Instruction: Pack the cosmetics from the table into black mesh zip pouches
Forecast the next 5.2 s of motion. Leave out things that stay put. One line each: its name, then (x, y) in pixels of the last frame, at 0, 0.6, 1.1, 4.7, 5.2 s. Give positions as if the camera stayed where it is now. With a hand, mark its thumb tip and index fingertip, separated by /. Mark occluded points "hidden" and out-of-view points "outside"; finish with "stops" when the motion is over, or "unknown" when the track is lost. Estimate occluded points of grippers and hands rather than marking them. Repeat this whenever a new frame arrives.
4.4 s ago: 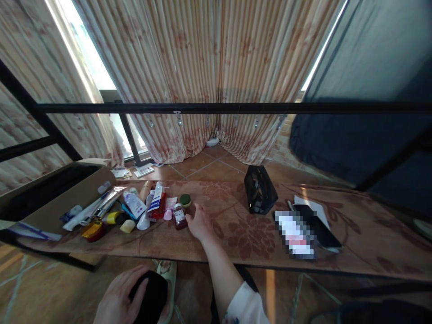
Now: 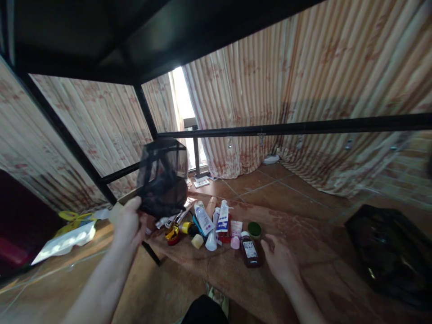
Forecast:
black mesh zip pouch: (163, 177) (287, 219) (296, 218) (303, 226) (303, 226)
left hand: (142, 198)/(143, 195) (269, 211)/(270, 217) (309, 253)/(311, 246) (284, 229)/(283, 216) (284, 229)/(284, 215)
right hand: (265, 240)/(265, 237) (338, 233)/(316, 232) (307, 228)/(310, 222) (285, 236)/(289, 226) (284, 235)/(285, 227)

